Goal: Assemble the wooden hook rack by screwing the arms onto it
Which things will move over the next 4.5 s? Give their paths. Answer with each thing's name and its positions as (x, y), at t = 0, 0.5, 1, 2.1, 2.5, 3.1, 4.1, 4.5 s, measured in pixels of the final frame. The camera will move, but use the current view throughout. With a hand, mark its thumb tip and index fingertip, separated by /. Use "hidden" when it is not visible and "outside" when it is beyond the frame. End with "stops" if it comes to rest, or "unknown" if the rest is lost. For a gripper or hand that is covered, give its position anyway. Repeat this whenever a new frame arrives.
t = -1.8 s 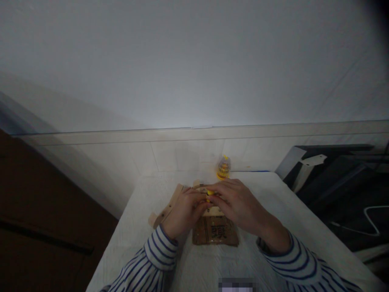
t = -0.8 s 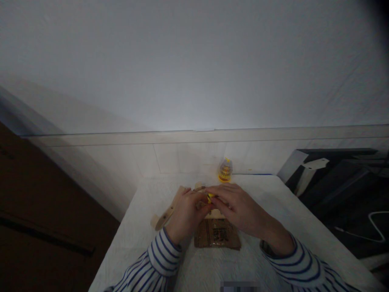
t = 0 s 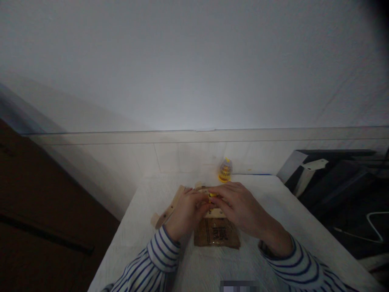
left hand: (213, 205)/(216, 204) (212, 205)/(214, 208) (211, 204)/(214, 201) (212, 205)/(215, 206) (212, 206)/(217, 206) (207, 207)/(212, 195) (212, 201)/(212, 202) (212, 201)/(215, 201)
right hand: (211, 198)/(206, 195) (209, 199)/(205, 194) (208, 199)/(205, 194) (211, 197)/(205, 193) (211, 199)/(209, 198) (207, 198)/(203, 193) (213, 196)/(201, 187) (212, 196)/(202, 191)

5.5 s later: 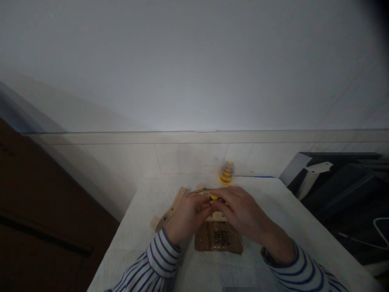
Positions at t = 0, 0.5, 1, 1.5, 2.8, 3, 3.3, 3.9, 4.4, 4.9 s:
left hand: (214, 207)/(218, 207) (215, 207)/(213, 209) (216, 207)/(211, 212) (215, 207)/(213, 213) (214, 205)/(211, 209) stops

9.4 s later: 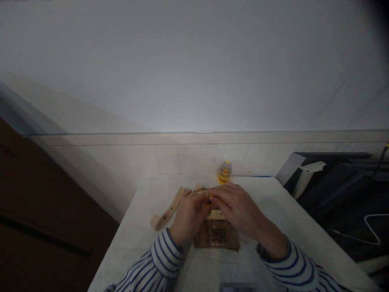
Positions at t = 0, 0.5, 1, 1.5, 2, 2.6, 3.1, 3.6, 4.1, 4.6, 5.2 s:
small yellow and black screwdriver: (210, 198) (210, 199) (210, 198) (209, 199) (210, 199) (210, 199) (211, 198) (211, 200) (211, 200) (212, 200) (231, 199)
left hand: (212, 204)/(214, 207) (211, 204)/(213, 204) (210, 204)/(211, 207) (210, 204)/(212, 208) (213, 204)/(216, 208) (214, 205)/(216, 200) (210, 204)/(211, 208) (212, 205)/(215, 208) (212, 205)/(214, 210) (215, 206)/(217, 206) (203, 212)/(204, 203)
right hand: (211, 198)/(205, 194) (210, 198)/(205, 196) (210, 199)/(202, 192) (209, 199)/(203, 196) (209, 200)/(204, 195) (209, 199)/(205, 195) (212, 198)/(203, 193) (211, 198)/(204, 195) (211, 199)/(204, 194) (212, 200)/(206, 194) (239, 193)/(231, 185)

